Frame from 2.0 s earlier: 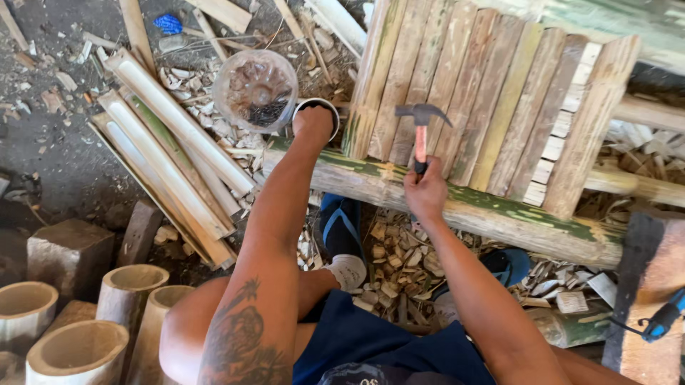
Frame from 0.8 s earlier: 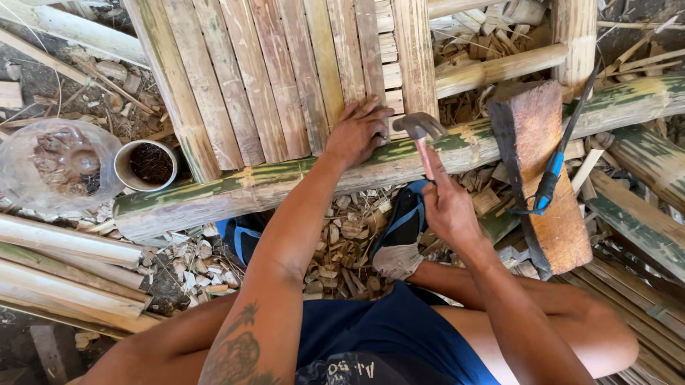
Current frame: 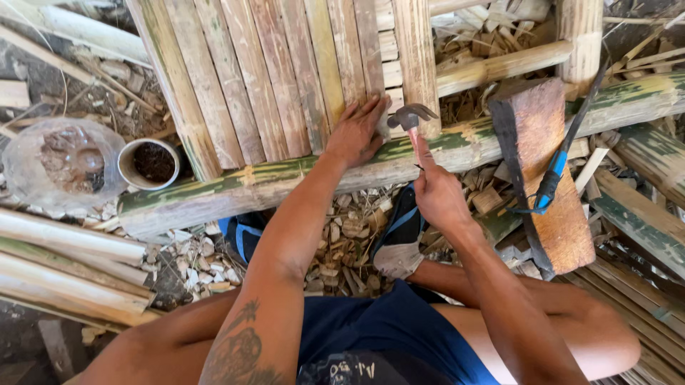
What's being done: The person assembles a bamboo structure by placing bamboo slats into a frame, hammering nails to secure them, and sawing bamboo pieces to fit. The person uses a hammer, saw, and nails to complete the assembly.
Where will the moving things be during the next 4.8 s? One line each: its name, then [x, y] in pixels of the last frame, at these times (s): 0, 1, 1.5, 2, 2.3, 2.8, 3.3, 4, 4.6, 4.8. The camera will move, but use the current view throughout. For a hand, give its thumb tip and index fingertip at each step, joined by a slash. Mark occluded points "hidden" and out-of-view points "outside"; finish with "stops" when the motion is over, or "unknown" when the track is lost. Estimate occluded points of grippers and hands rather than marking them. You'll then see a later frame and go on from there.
claw hammer with orange and black handle: [418, 152] [414, 154] [382, 141] [238, 185] [233, 181] [296, 137] [385, 50] outside outside outside
left hand: [381, 138]/[386, 94] [365, 140]/[381, 95] [311, 131]/[313, 90] [156, 162]/[158, 158] [164, 157]/[170, 158] [178, 108]/[179, 103] outside outside [358, 35]/outside [358, 40]/outside
right hand: [423, 181]/[424, 134] [422, 185]/[416, 137] [385, 164]/[380, 119] [237, 212]/[226, 181] [225, 207]/[211, 176] [290, 155]/[283, 118] [383, 78]/[385, 27] outside outside [378, 19]/outside

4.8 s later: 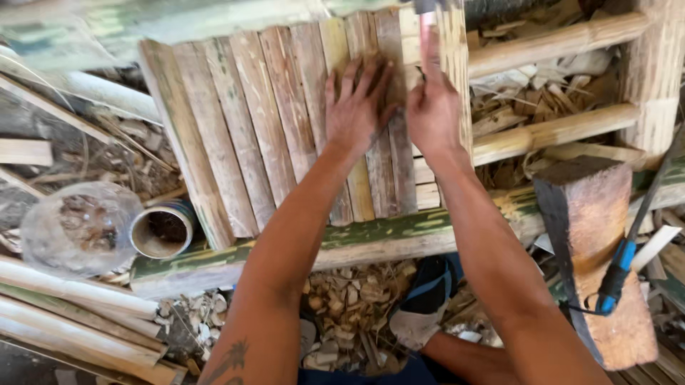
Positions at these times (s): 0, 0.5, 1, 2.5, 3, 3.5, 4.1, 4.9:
claw hammer with orange and black handle: [430, 48] [439, 66] [330, 200] [325, 218] stops
long tan bamboo slat: hidden hidden hidden [32, 333] outside [360, 233] [459, 145] [455, 171]
left hand: [401, 111]/[390, 65] [397, 108]/[390, 67] [225, 229]/[224, 210] [148, 328]/[137, 313] outside/[16, 290] [379, 258]/[395, 225] [427, 178]/[472, 178] [443, 233]/[471, 207]
right hand: [427, 94]/[438, 37] [431, 89]/[421, 63] [320, 211]/[323, 191] [192, 348]/[182, 332] [266, 308]/[254, 292] [455, 278]/[484, 250] [466, 249]/[484, 227] [472, 233]/[477, 225]

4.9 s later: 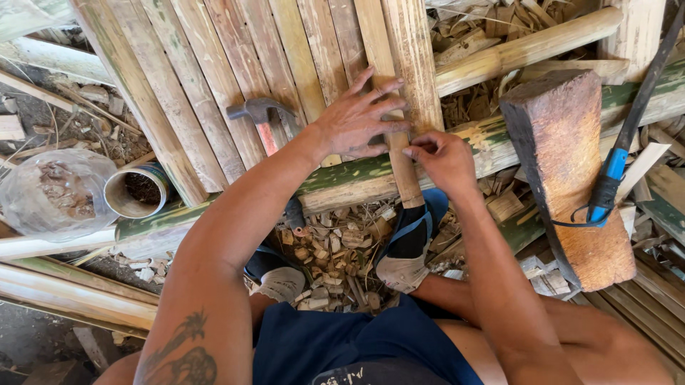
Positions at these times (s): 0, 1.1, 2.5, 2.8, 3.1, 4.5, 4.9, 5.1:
machete with blue handle: [628, 134] [651, 102] [538, 103] [531, 104] [634, 122] [601, 124] [572, 125] [557, 145]
long tan bamboo slat: [385, 91] [366, 69] [437, 139] [434, 138] [569, 140] [506, 167] [479, 130] [362, 71]
left hand: [384, 156]/[408, 127] [379, 151]/[402, 124] [526, 164]/[503, 122] [493, 171]/[478, 124] [479, 208]/[487, 183] [487, 196]/[479, 196] [466, 175]/[463, 160] [372, 101]/[358, 62]
right hand: [407, 150]/[415, 143] [602, 157]/[632, 140] [520, 194]/[543, 179] [515, 189]/[539, 179] [592, 188]/[595, 182] [567, 199]/[590, 197] [538, 194]/[556, 197] [536, 196]/[567, 188]

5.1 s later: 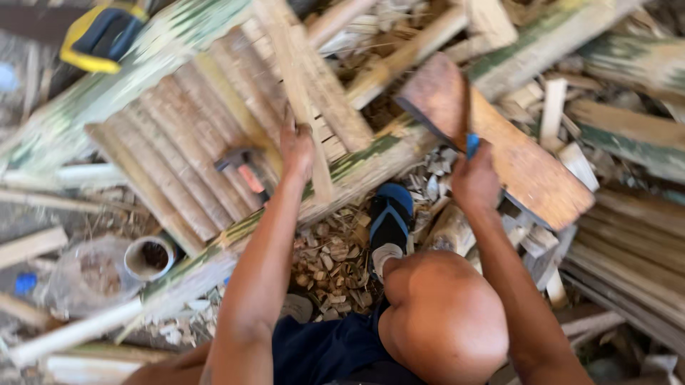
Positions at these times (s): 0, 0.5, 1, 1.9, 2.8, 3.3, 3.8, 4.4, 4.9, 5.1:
claw hammer with orange and black handle: [257, 187] [257, 187] [257, 187] [246, 201] [285, 190] [364, 178] [342, 172] [342, 172] [356, 169] [355, 174]
long tan bamboo slat: [302, 107] [297, 95] stops
left hand: [305, 122]/[286, 98] [298, 113]/[275, 87] [294, 113]/[281, 77] [159, 248]/[164, 246] [207, 222]/[199, 217] [333, 163]/[334, 157] [336, 161]/[334, 160] [332, 160]/[318, 124] [321, 163]/[322, 125] [321, 162]/[324, 126]
right hand: [461, 154]/[481, 140] [348, 158]/[351, 137] [331, 149]/[337, 138] [251, 212]/[261, 200] [279, 200]/[285, 185] [378, 190]/[376, 158] [363, 190]/[341, 153] [363, 183]/[346, 146] [369, 189]/[356, 155] [374, 193]/[358, 161]

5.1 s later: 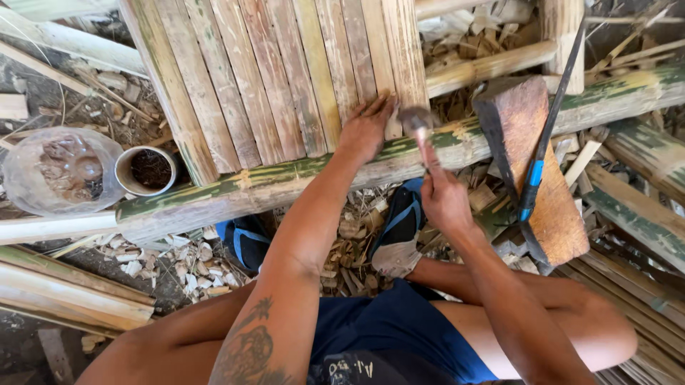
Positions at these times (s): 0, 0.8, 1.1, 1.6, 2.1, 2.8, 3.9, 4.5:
claw hammer with orange and black handle: [427, 155] [294, 154] [294, 149] [295, 150] [274, 160] [408, 45] [419, 15] [423, 22]
left hand: [374, 130]/[394, 94] [152, 164]/[154, 158] [156, 160]/[161, 161] [143, 165]/[147, 161] [147, 147]/[140, 137] outside outside outside
right hand: [430, 180]/[433, 143] [268, 179]/[258, 152] [261, 174]/[254, 154] [265, 175]/[259, 156] [258, 176]/[253, 154] [409, 29]/outside outside outside

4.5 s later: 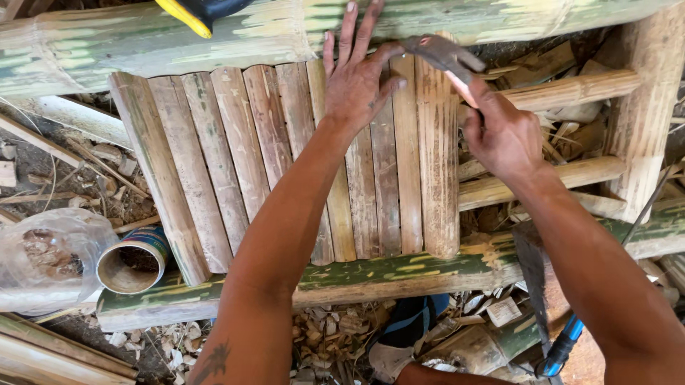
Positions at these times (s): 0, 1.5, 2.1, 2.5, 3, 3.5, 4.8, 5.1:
claw hammer with orange and black handle: [469, 96] [477, 79] [344, 167] [343, 126] stops
short yellowish bamboo slat: [64, 361] [64, 361] [64, 361] [64, 361] [10, 368] outside [344, 234] [352, 238]
left hand: [404, 87]/[399, 54] [396, 131]/[363, 55] [92, 277]/[81, 256] [73, 349]/[73, 345] [85, 372]/[53, 379] outside [359, 260]/[360, 234] [314, 258]/[317, 239]
right hand: [480, 113]/[476, 75] [484, 115]/[486, 114] [295, 279]/[284, 266] [163, 362]/[159, 354] [180, 359]/[177, 351] [278, 291]/[280, 278] [443, 237]/[447, 216] [458, 234]/[463, 215]

